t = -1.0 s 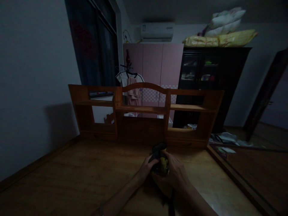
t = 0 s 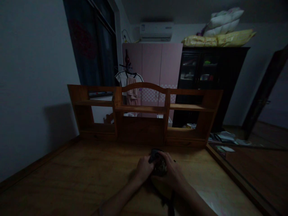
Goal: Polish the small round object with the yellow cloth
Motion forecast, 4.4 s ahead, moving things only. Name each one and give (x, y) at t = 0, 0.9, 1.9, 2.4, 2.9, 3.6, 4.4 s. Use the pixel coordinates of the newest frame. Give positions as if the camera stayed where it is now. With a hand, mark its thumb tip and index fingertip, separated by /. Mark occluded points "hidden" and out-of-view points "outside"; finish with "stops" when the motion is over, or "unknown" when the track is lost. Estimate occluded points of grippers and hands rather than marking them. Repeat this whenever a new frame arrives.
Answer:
yellow cloth with dark trim: (162, 181) (162, 181) (164, 183) (160, 186) (158, 186) (161, 185) (162, 187)
left hand: (157, 159)/(157, 163) (155, 160)/(157, 160) (158, 157)/(161, 158) (159, 157)/(163, 160) (160, 159)/(160, 155) (158, 160)/(157, 150) (155, 161)/(159, 155)
right hand: (157, 175)/(159, 152) (159, 170)/(161, 151) (162, 169)/(163, 150) (161, 169)/(165, 150) (158, 172)/(159, 153) (161, 171)/(160, 152) (157, 175)/(159, 154)

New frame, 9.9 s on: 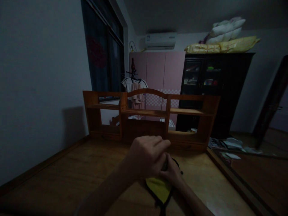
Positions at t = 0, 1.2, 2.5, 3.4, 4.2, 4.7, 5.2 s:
yellow cloth with dark trim: hidden (158, 178) (158, 183) (158, 183) (166, 161) (163, 170) (157, 173)
left hand: (162, 158)/(170, 150) (149, 153)/(150, 151) (152, 157)/(154, 155) (156, 159)/(157, 159) (153, 158)/(155, 158) (156, 159)/(156, 155) (153, 156)/(155, 156)

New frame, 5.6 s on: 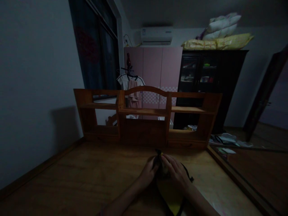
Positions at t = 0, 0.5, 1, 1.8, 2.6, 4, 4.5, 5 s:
yellow cloth with dark trim: (168, 187) (160, 181) (160, 180) (159, 182) (160, 179) (158, 181) (165, 177) (160, 185)
left hand: (160, 162)/(162, 155) (152, 164)/(158, 158) (156, 160)/(158, 157) (154, 162)/(155, 161) (156, 160)/(158, 154) (154, 160)/(158, 158) (158, 165)/(160, 156) (156, 162)/(155, 164)
right hand: (165, 173)/(163, 158) (158, 178)/(158, 156) (160, 174)/(159, 155) (158, 180)/(159, 155) (161, 172)/(162, 153) (162, 172)/(160, 154) (162, 172)/(158, 157) (163, 174)/(159, 155)

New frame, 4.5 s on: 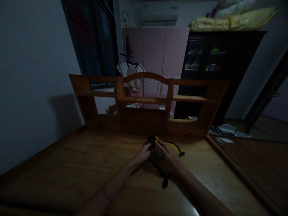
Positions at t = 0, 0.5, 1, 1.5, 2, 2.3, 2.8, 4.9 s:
yellow cloth with dark trim: (163, 161) (158, 168) (167, 163) (163, 168) (161, 168) (161, 166) (165, 165) (163, 167)
left hand: (157, 150)/(158, 143) (155, 148)/(154, 149) (159, 151)/(160, 147) (155, 150)/(157, 146) (153, 148)/(155, 145) (154, 148)/(156, 144) (157, 149)/(158, 149) (154, 146)/(156, 142)
right hand: (160, 156)/(156, 143) (161, 158)/(157, 142) (157, 159)/(155, 144) (158, 162)/(160, 139) (157, 160)/(158, 141) (158, 159)/(158, 141) (157, 157)/(159, 139) (156, 160)/(158, 140)

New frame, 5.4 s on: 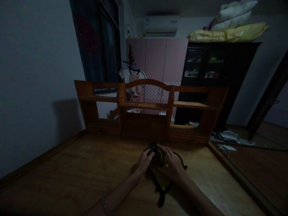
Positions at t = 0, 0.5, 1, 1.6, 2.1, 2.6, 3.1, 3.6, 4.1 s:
small round glass object: (161, 157) (161, 158) (161, 161) stops
yellow cloth with dark trim: (162, 174) (163, 174) (165, 164) (163, 164) (160, 170) (160, 170) (163, 161) (163, 159) (161, 169)
left hand: (154, 152)/(156, 149) (154, 154)/(155, 157) (155, 158)/(159, 152) (153, 159)/(157, 156) (153, 157)/(155, 156) (154, 156)/(156, 154) (156, 154)/(158, 151) (160, 157)/(160, 152) (157, 155)/(157, 155)
right hand: (159, 166)/(160, 147) (158, 167)/(160, 148) (159, 171)/(159, 148) (157, 174)/(158, 149) (158, 174)/(158, 150) (157, 168)/(160, 149) stops

